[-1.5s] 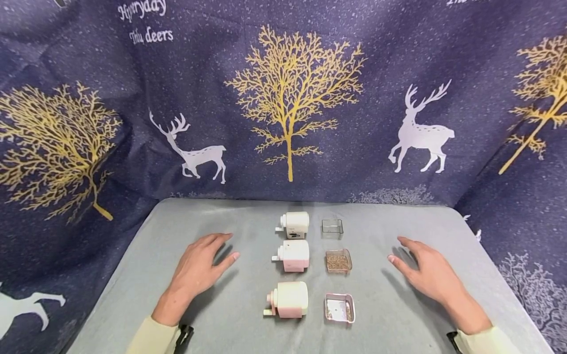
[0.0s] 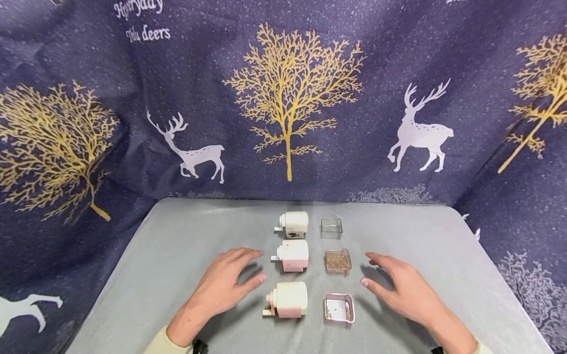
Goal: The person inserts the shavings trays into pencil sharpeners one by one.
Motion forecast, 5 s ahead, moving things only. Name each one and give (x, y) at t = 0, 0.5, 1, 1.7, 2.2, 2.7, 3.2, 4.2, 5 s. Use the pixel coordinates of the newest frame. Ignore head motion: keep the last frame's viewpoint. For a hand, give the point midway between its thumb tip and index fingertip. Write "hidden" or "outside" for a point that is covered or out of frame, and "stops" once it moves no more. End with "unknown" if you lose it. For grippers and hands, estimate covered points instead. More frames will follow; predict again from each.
clear pink shavings tray: (339, 308) (339, 308) (339, 308) (339, 308) (339, 308) (340, 308) (339, 307) (332, 305) (324, 304)
left hand: (263, 266) (268, 272) (275, 279) (284, 293) stops
right hand: (364, 268) (357, 275) (353, 283) (347, 298) (344, 307) (346, 316) (346, 314) (338, 312) (331, 311)

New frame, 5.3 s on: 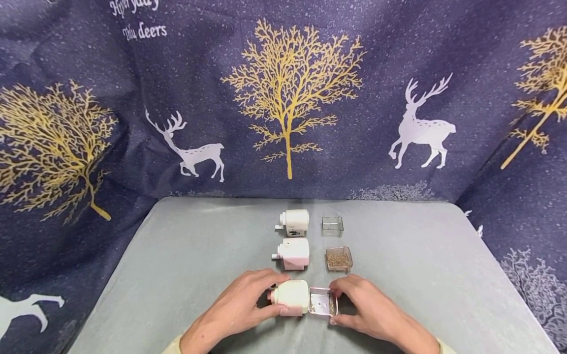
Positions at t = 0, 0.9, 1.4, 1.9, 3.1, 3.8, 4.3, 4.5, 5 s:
clear pink shavings tray: (323, 302) (320, 302) (319, 302) (317, 302) (314, 302) stops
right hand: (329, 309) (327, 309) (324, 309) (321, 309) (316, 309) (312, 309) (310, 310) stops

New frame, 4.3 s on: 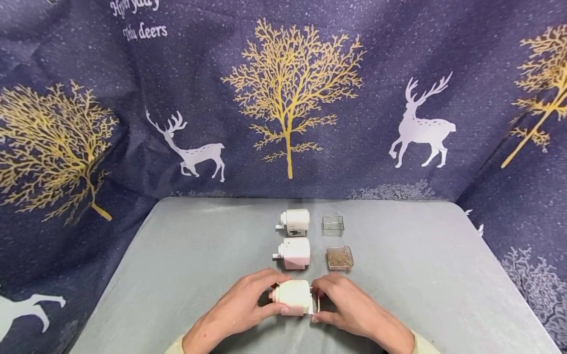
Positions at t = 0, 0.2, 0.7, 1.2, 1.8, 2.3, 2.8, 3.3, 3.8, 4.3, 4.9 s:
right hand: (311, 309) (310, 309) (307, 310) (307, 311) (306, 311) (303, 308) (302, 308) (302, 309) (303, 310) (309, 297) (318, 279)

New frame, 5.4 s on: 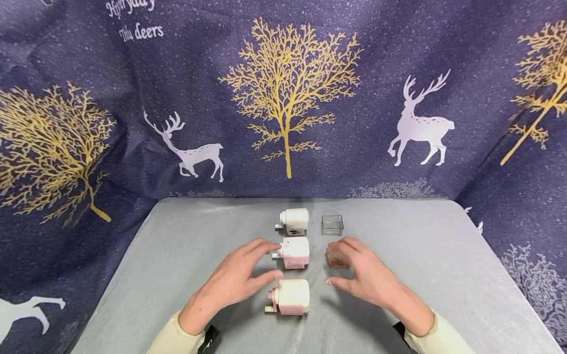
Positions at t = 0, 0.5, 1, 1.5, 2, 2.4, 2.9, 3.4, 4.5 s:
tray filled with brown shavings: (336, 257) (336, 257) (336, 257) (336, 257) (338, 257) (335, 257) (331, 258) (323, 259) (316, 258)
left hand: (279, 261) (281, 253) (284, 248) (287, 248) stops
right hand: (327, 264) (337, 253) (343, 251) (345, 257) (345, 258) (342, 259) (337, 261) (330, 262) (322, 261)

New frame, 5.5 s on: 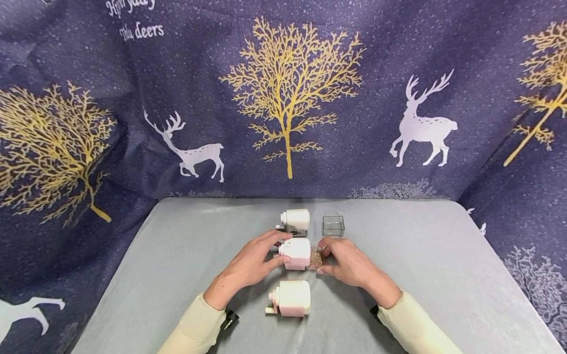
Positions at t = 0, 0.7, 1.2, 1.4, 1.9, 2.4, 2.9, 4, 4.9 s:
right hand: (317, 261) (312, 262) (311, 263) (311, 263) (309, 264) stops

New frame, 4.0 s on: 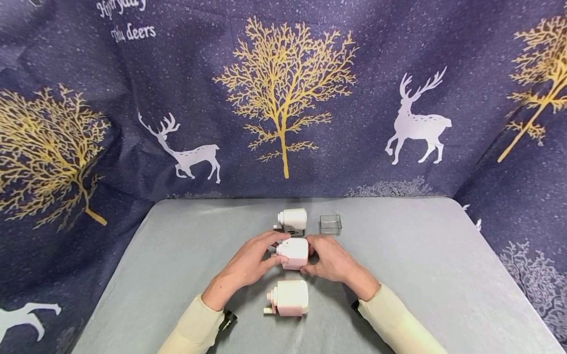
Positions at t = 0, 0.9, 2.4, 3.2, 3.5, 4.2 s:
left hand: (287, 248) (286, 248) (280, 226) (281, 217) (284, 216) (286, 215)
right hand: (301, 263) (302, 263) (327, 231) (336, 224) stops

